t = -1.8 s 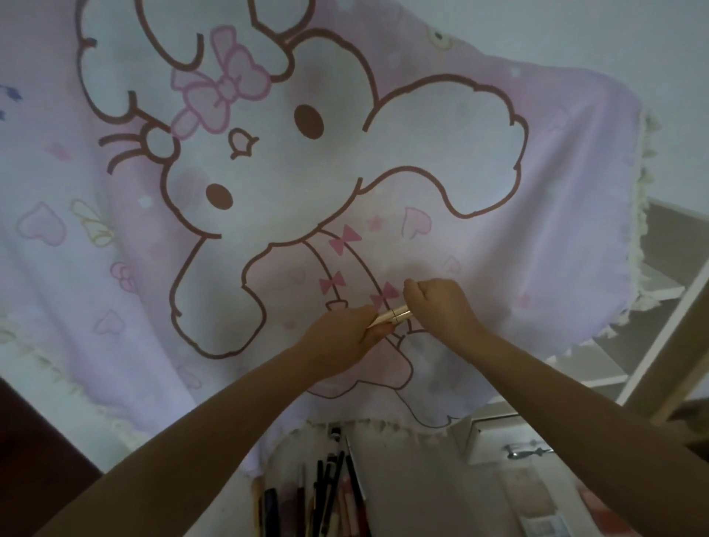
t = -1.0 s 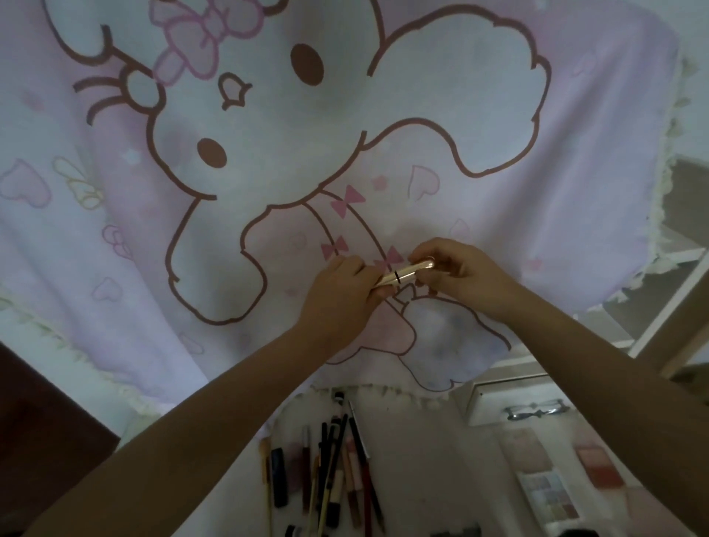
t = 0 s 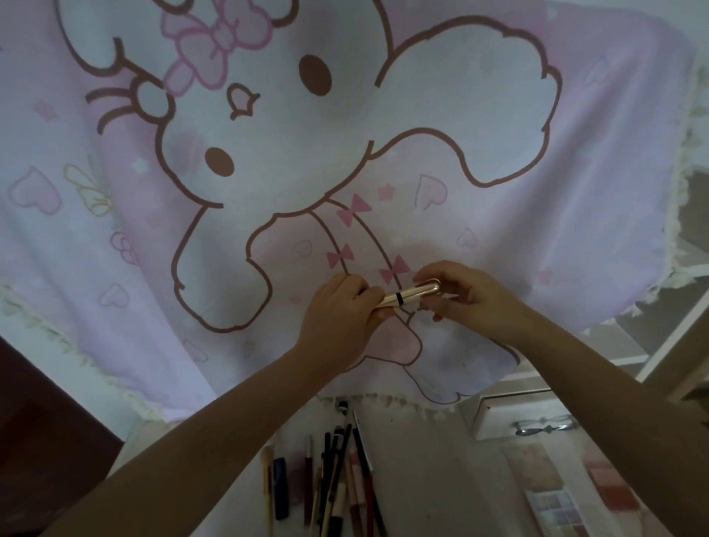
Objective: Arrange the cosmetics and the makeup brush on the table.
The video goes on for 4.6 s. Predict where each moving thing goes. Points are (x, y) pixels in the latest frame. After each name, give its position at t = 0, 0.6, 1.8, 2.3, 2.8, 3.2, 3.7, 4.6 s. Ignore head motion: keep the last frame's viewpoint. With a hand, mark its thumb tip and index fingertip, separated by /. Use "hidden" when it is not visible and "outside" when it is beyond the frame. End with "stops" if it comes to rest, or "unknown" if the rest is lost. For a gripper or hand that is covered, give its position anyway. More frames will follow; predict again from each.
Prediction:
gold cosmetic pen: (402, 298) (394, 305) (441, 433) (464, 438) (449, 456) (459, 451) (463, 457) (463, 457)
slim silver cosmetic pen: (362, 441) (362, 441) (362, 441) (362, 441) (362, 441) (362, 441) (362, 441) (335, 389)
left hand: (391, 305)/(374, 308) (379, 328)/(369, 323) (436, 444)/(417, 454) (450, 448)/(432, 455) (447, 466)/(435, 481) (465, 460)/(452, 475) (346, 459)/(346, 467) (312, 425)/(318, 391)
right hand: (417, 299)/(412, 283) (410, 297)/(403, 296) (448, 421)/(449, 426) (463, 435)/(461, 427) (480, 466)/(473, 451) (498, 516)/(476, 479) (400, 462)/(406, 467) (333, 365)/(332, 372)

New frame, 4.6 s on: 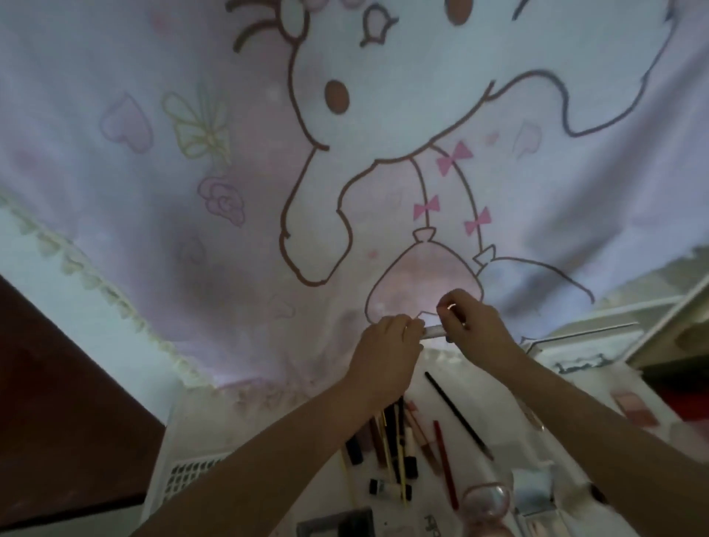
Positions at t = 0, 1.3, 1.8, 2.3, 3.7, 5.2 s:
slim silver cosmetic pen: (432, 331) (477, 219) (481, 211) (477, 215) (452, 377) (526, 395)
long black makeup pencil: (459, 415) (459, 415) (459, 415) (459, 415) (495, 381) (495, 453)
left hand: (416, 364)/(417, 334) (462, 219)/(440, 222) (462, 212)/(440, 214) (447, 229)/(434, 227) (445, 387)/(437, 395) (472, 430)/(478, 444)
right hand: (438, 307)/(438, 313) (499, 197)/(500, 221) (502, 213)/(500, 196) (495, 209)/(498, 212) (516, 398)/(512, 395) (502, 457)/(504, 460)

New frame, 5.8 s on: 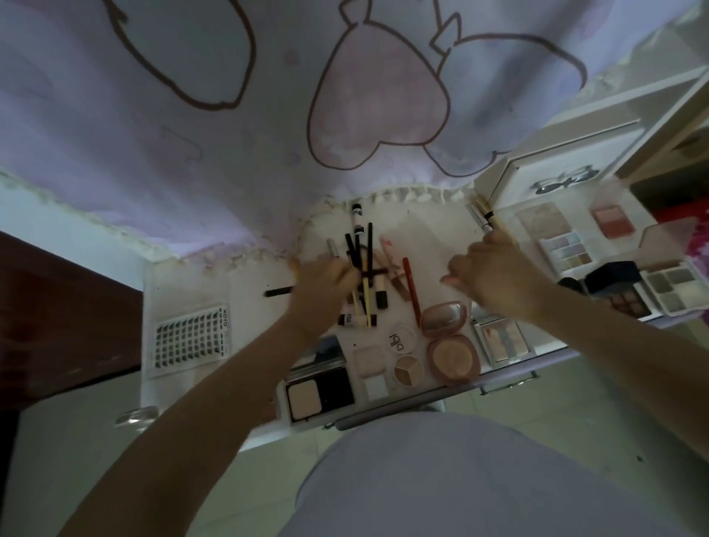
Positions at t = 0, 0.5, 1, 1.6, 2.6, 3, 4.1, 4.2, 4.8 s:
long black makeup pencil: (327, 282) (346, 282) (365, 287) (437, 248) (487, 254) stops
red eyeliner pen: (412, 291) (412, 291) (412, 291) (412, 291) (412, 291) (412, 291) (371, 246) (365, 231) (364, 178)
left hand: (347, 265)/(344, 275) (355, 273)/(357, 274) (385, 276)/(382, 274) (446, 219)/(433, 233) (345, 267)/(342, 268) (342, 283)/(339, 289) (353, 245)/(355, 245) (345, 228)/(346, 239) (356, 186)/(332, 207)
right hand: (455, 285)/(479, 281) (435, 267)/(432, 260) (434, 280)/(426, 273) (520, 219)/(513, 213) (401, 268)/(407, 257) (410, 260)/(414, 267) (386, 249)/(381, 257) (385, 234)/(394, 242) (376, 181)/(384, 193)

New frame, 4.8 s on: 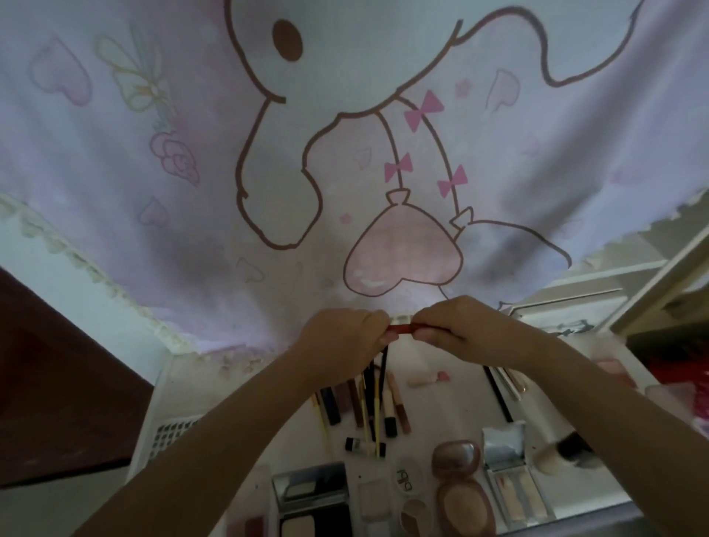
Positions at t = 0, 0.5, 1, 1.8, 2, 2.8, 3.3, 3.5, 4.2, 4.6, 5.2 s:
red eyeliner pen: (401, 329) (379, 308) (402, 318) (419, 334) (433, 344) (471, 388) (489, 387) (478, 363) (484, 389) stops
small pink lipstick tube: (428, 379) (428, 379) (428, 379) (428, 379) (428, 379) (428, 379) (437, 373) (441, 371) (449, 284) (468, 267) (440, 314)
left hand: (391, 329)/(366, 341) (375, 300)/(356, 308) (393, 310)/(376, 318) (408, 330)/(397, 337) (420, 341)/(412, 350) (472, 387)/(469, 395) (446, 375)/(440, 370) (418, 379)/(418, 375) (428, 283)/(419, 286) (397, 272)/(396, 278) (421, 316)/(432, 312)
right hand: (407, 327)/(411, 336) (453, 320)/(445, 312) (436, 311)/(425, 298) (431, 334)/(421, 329) (445, 342)/(433, 339) (513, 399)/(510, 392) (505, 387)/(501, 385) (476, 375)/(471, 371) (464, 275)/(464, 293) (484, 254)/(480, 274) (456, 294)/(444, 308)

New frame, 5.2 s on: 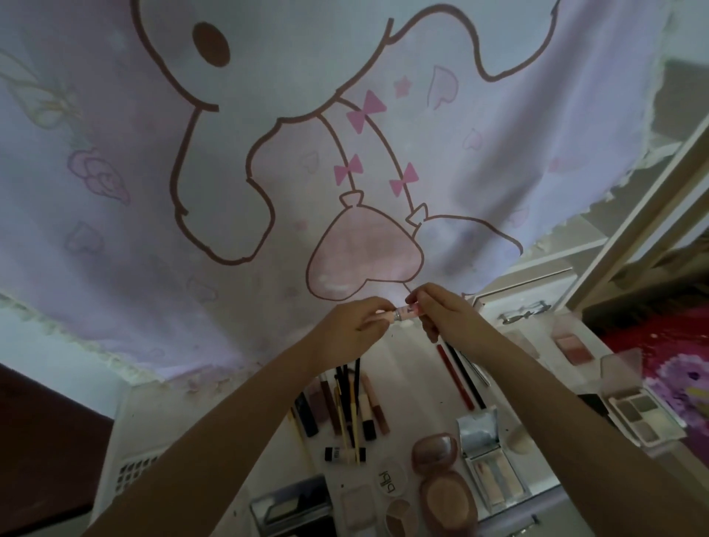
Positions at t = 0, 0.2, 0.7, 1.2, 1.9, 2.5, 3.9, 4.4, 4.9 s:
small pink lipstick tube: (400, 314) (403, 327) (256, 404) hidden hidden hidden hidden hidden hidden
navy blue lipstick tube: (306, 414) (306, 414) (306, 414) (306, 414) (294, 393) (363, 400) (212, 455) (212, 450) (212, 444)
left hand: (385, 316)/(396, 311) (402, 331)/(401, 335) (265, 394)/(243, 406) (222, 399)/(221, 396) (246, 402)/(250, 362) (349, 403)/(342, 384) (212, 443)/(199, 444) (223, 428)/(232, 419) (216, 428)/(222, 416)
right hand: (417, 291)/(406, 307) (417, 313)/(409, 322) (328, 392)/(329, 385) (306, 415)/(310, 393) (288, 401)/(296, 379) (379, 387)/(370, 409) (258, 463)/(271, 459) (264, 469)/(275, 467) (288, 441)/(296, 430)

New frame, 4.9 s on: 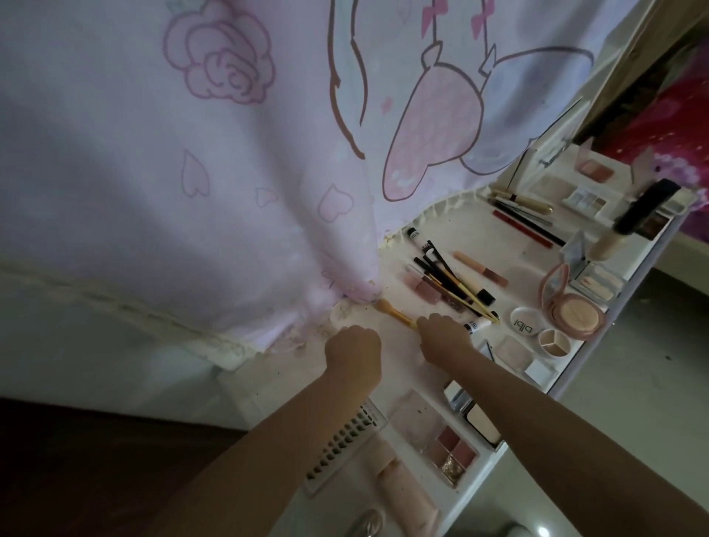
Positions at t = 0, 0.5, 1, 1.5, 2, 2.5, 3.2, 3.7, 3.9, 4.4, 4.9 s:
yellow-handled makeup brush: (413, 324) (391, 342) (474, 268) (506, 230) (512, 236) stops
peach lip gloss with brown cap: (481, 269) (481, 269) (481, 269) (481, 269) (478, 253) (572, 184) hidden hidden hidden hidden outside
left hand: (370, 351)/(363, 341) (348, 352)/(340, 337) (411, 300)/(403, 284) (430, 326)/(396, 298) (419, 310)/(396, 281) (528, 205)/(501, 225) outside outside outside outside (662, 26)/outside
right hand: (426, 335)/(423, 326) (401, 353)/(401, 355) (486, 273)/(489, 271) (523, 238)/(521, 238) (485, 263)/(487, 263) (558, 145)/(557, 167) outside outside outside outside outside

